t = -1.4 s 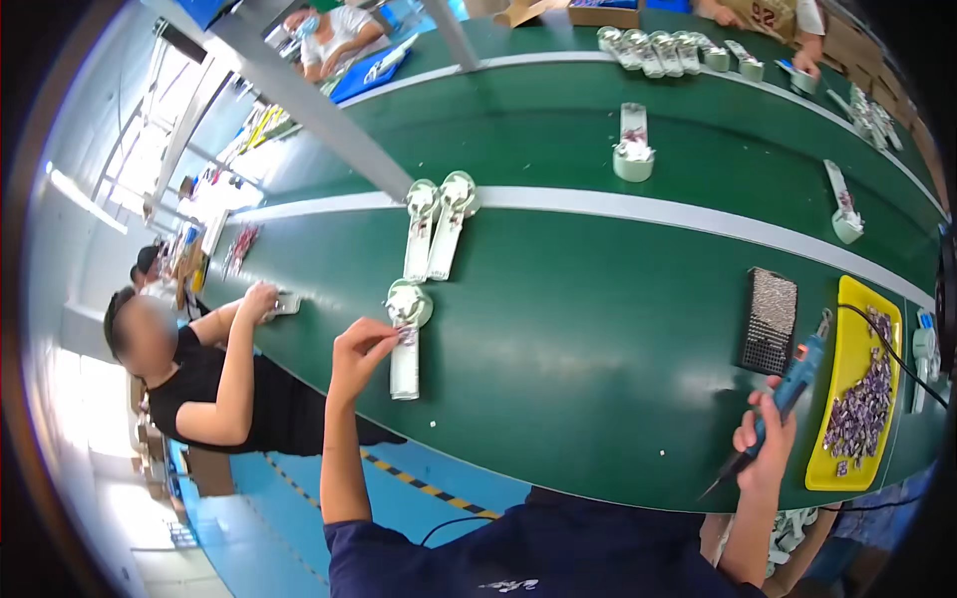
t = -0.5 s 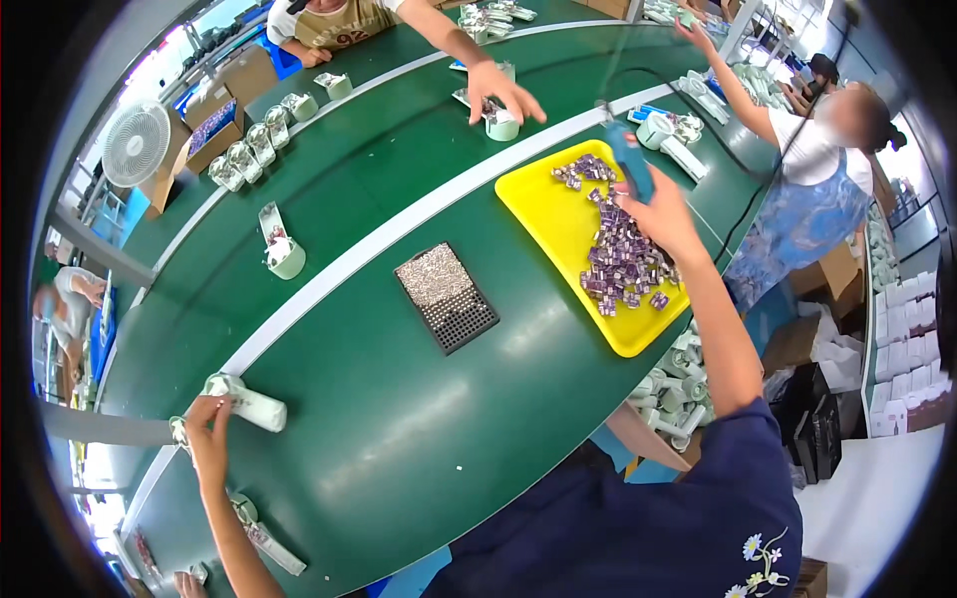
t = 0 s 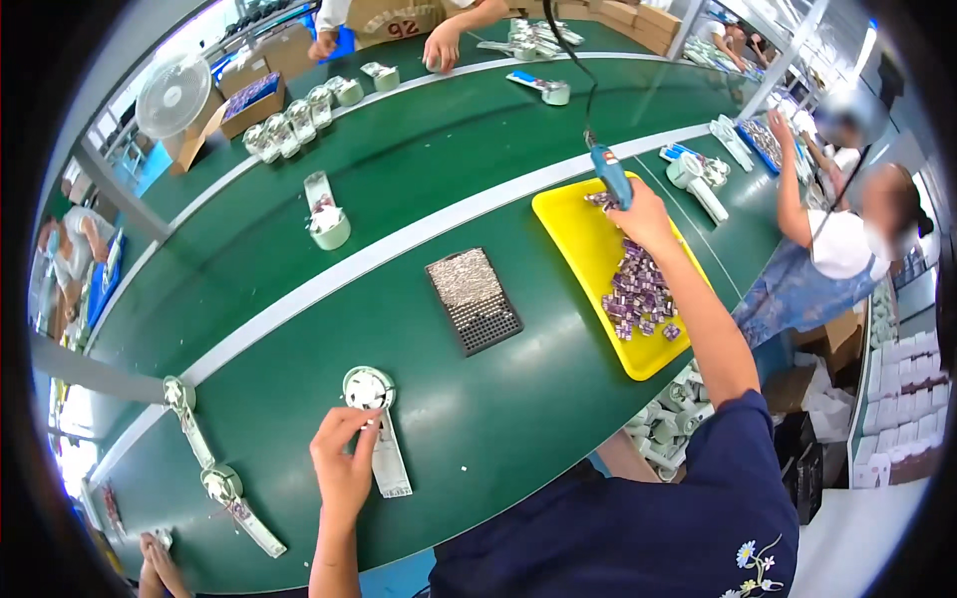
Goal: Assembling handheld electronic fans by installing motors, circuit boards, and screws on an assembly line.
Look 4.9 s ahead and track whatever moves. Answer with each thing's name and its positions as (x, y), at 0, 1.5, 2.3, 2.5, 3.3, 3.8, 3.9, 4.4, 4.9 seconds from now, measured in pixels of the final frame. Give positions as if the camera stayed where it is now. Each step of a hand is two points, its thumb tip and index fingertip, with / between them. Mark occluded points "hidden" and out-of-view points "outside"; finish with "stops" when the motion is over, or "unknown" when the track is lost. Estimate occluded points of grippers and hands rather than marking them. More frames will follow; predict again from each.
teal electric screwdriver: (612, 176) (415, 395) (412, 391) (411, 396) (568, 242) (567, 241) (560, 240) (517, 239) (518, 330)
mint green handheld fan body: (378, 426) (412, 425) (416, 421) (416, 425) (401, 420) (397, 419) (397, 419) (394, 426) (403, 416)
left hand: (372, 425)/(376, 414) (392, 424)/(385, 413) (387, 421)/(382, 413) (385, 424)/(380, 414) (404, 436)/(397, 426) (402, 439)/(396, 429) (402, 440)/(395, 430) (393, 446)/(388, 437) (407, 434)/(400, 422)
right hand: (615, 216)/(625, 193) (428, 422)/(413, 385) (431, 423)/(402, 382) (432, 419)/(395, 382) (642, 248)/(555, 192) (605, 254)/(549, 200) (593, 251)/(547, 198) (507, 284)/(485, 210) (613, 370)/(493, 266)

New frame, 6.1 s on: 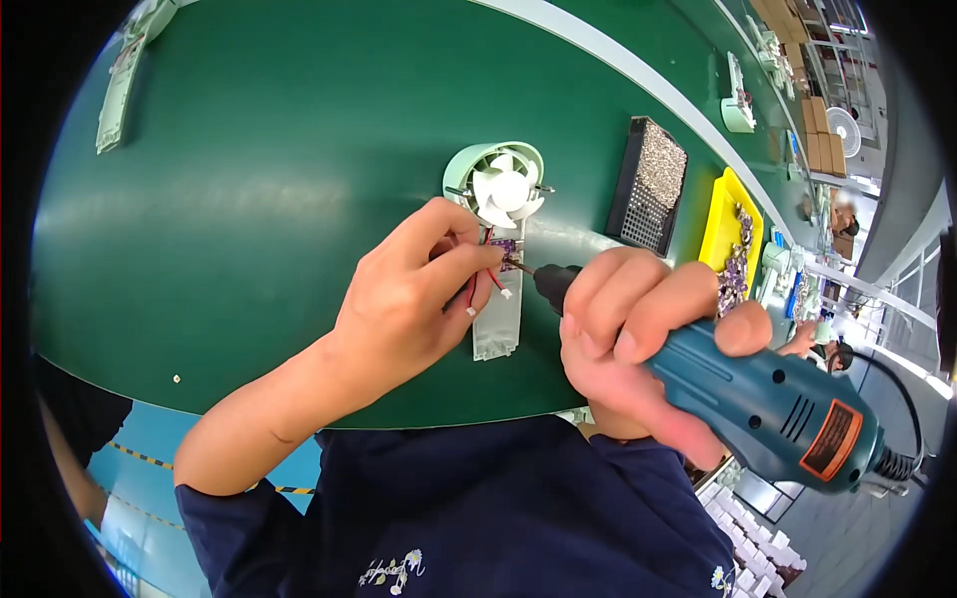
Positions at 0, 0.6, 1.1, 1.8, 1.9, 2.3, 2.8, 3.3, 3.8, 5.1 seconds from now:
teal electric screwdriver: (718, 381) (569, 275) (551, 264) (548, 262) (505, 250) (377, 252) (572, 252) (728, 282) (731, 174) (510, 288)
mint green handheld fan body: (501, 247) (487, 249) (492, 253) (480, 251) (427, 255) (260, 298) (79, 299) stops
mint green handheld fan body: (127, 67) (127, 67) (127, 67) (127, 67) (127, 67) (127, 67) (127, 67) (111, 100) (318, 124) (511, 294)
small purple circuit board: (504, 254) (498, 259) (508, 260) (493, 262) (438, 268) (261, 305) (89, 291) hidden hidden (84, 293)
left hand: (478, 275)/(491, 254) (466, 269)/(474, 250) (462, 269)/(466, 255) (442, 272)/(454, 253) (394, 278)/(401, 256) (256, 294)/(248, 270) (90, 277)/(87, 263) (106, 102)/(110, 85) (282, 94)/(280, 91) (475, 284)/(499, 259)
right hand: (690, 500)/(753, 331) (548, 274)/(542, 237) (516, 291)/(516, 237) (503, 273)/(498, 234) (454, 276)/(457, 228) (333, 285)/(337, 241) (558, 244)/(550, 219) (713, 276)/(713, 258) (712, 193)/(732, 182) (526, 331)/(539, 277)

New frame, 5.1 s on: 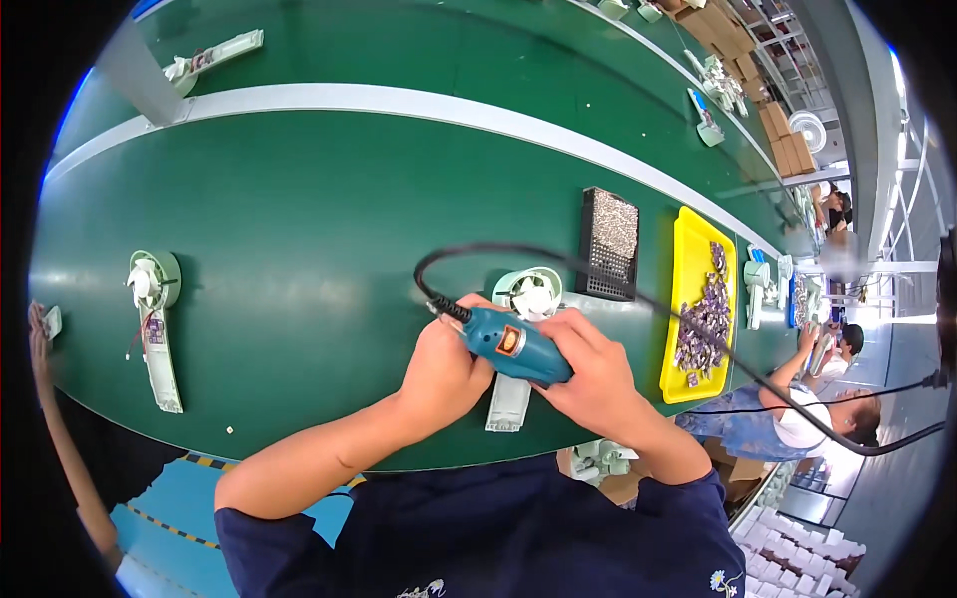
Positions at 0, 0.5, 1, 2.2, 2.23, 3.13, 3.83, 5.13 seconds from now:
teal electric screwdriver: (516, 347) (545, 347) (544, 343) (542, 334) (545, 332) (718, 271) (744, 313) (660, 439)
left hand: (488, 344)/(504, 323) (506, 327)/(503, 316) (500, 335)/(509, 316) (506, 365)/(514, 348) (503, 364)/(510, 348) (486, 361)/(491, 348) (491, 364)/(499, 349) (494, 365)/(504, 350)
right hand: (532, 380)/(537, 335) (520, 372)/(550, 323) (545, 371)/(550, 317) (529, 367)/(548, 310) (538, 370)/(559, 312) (743, 298)/(719, 226) (780, 378)/(774, 263) (639, 520)/(668, 397)

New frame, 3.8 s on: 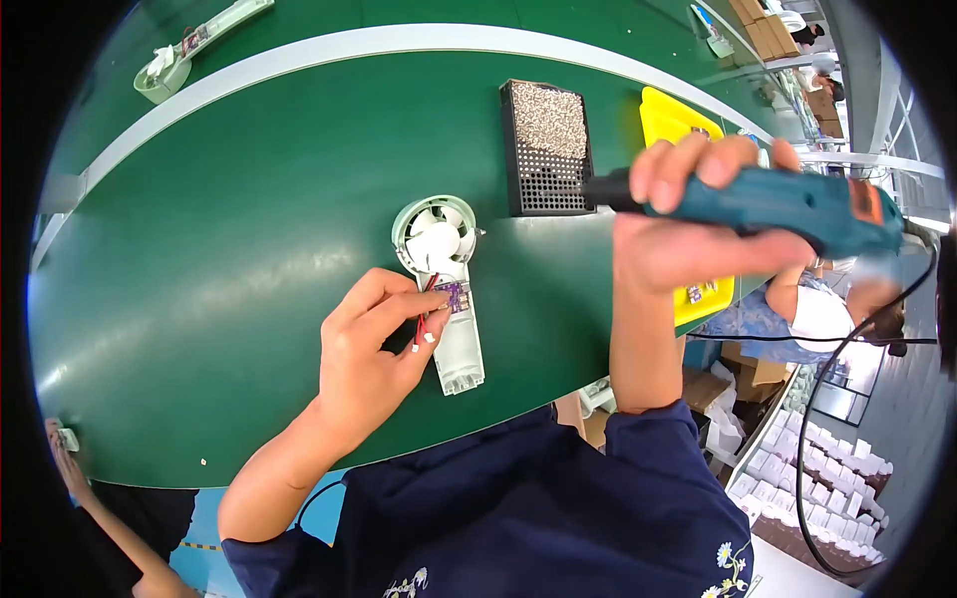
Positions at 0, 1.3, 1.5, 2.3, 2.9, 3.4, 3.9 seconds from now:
teal electric screwdriver: (748, 206) (635, 402) (657, 403) (630, 231) stops
mint green handheld fan body: (447, 292) (451, 289) (466, 287) (444, 256) (408, 225) stops
small purple circuit board: (453, 298) (458, 297) (471, 291) (452, 263) (415, 227) stops
left hand: (438, 315)/(439, 296) (442, 315)/(446, 297) (455, 313)/(460, 293) (430, 283)/(434, 263) (402, 247)/(400, 224) (402, 246)/(404, 214) (397, 245)/(399, 214)
right hand: (809, 296)/(779, 135) (623, 516)/(638, 361) (630, 523)/(643, 363) (520, 284)/(530, 234) (419, 261)/(408, 239) (422, 257)/(410, 238) (428, 264)/(430, 232)

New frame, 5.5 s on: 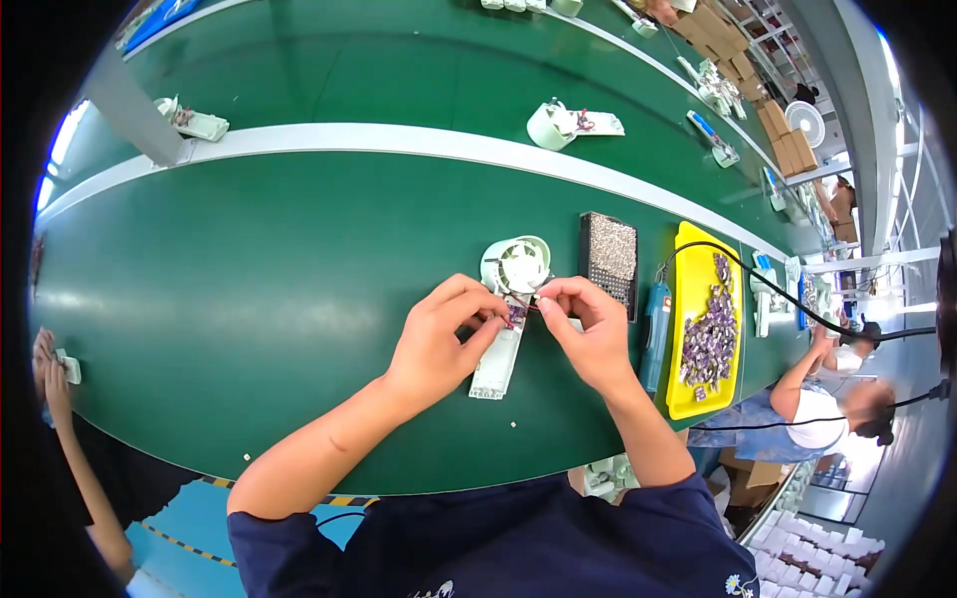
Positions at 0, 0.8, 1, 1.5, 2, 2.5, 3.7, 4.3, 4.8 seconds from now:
mint green handheld fan body: (507, 314) (491, 311) (482, 312) (466, 318) (444, 320) (411, 319) (389, 291) (385, 277) (384, 273)
small purple circuit board: (513, 315) (492, 311) (481, 311) (463, 317) hidden hidden hidden (367, 274) (352, 267)
left hand: (494, 323)/(504, 309) (484, 317)/(494, 304) (478, 317)/(487, 304) (476, 318)/(477, 306) (461, 309)/(463, 297) (437, 306)/(434, 291) (405, 288)/(408, 275) (400, 282)/(392, 247) (391, 294)/(384, 251)
right hand: (543, 306)/(541, 295) (531, 317)/(531, 308) (527, 315)/(525, 306) (524, 316)/(513, 296) (502, 305)/(493, 287) (470, 319)/(446, 291) (443, 279)/(433, 264) (427, 267)/(425, 258) (430, 276)/(419, 264)

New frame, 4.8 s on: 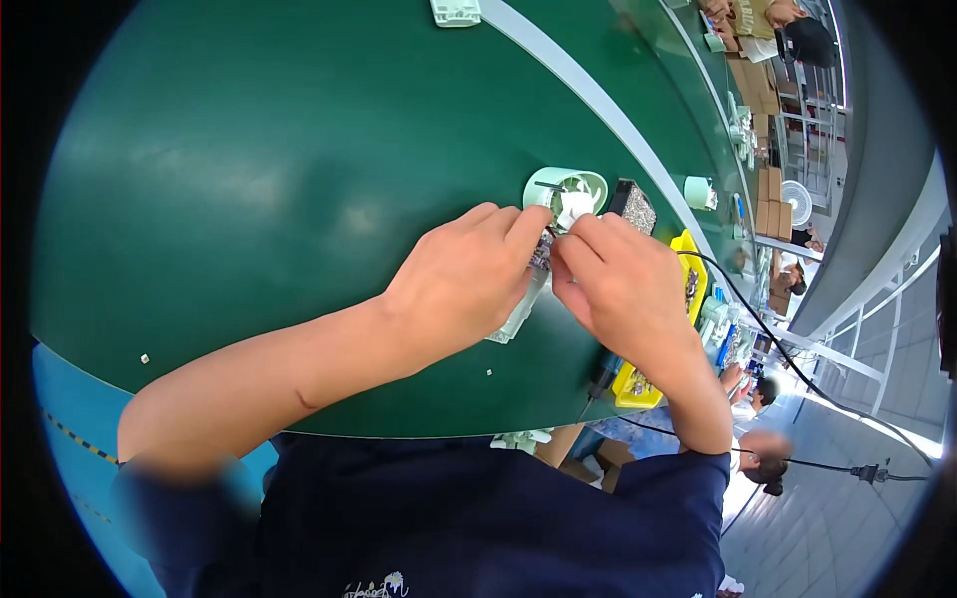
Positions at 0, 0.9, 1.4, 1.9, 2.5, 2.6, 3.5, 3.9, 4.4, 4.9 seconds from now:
mint green handheld fan body: (541, 254) (518, 234) (520, 136) outside (599, 2) stops
mint green handheld fan body: hidden hidden outside outside outside outside outside hidden (138, 80) (127, 89)
mint green handheld fan body: hidden hidden outside outside outside outside outside outside (229, 92) (187, 123)
mint green handheld fan body: hidden hidden outside outside outside outside outside outside (300, 95) (257, 117)
small purple circuit board: (541, 251) (524, 176) (516, 142) (563, 61) (602, 2) stops
left hand: (518, 265)/(536, 226) (500, 254)/(510, 227) (483, 138)/(484, 108) (546, 4)/outside outside outside outside outside (206, 128)/(224, 75) (152, 130)/(144, 68)
right hand: (566, 264)/(572, 256) (556, 248)/(555, 241) (549, 162)/(544, 147) (592, 22)/(592, 18) outside outside outside outside (230, 165)/(280, 106) (212, 130)/(220, 84)

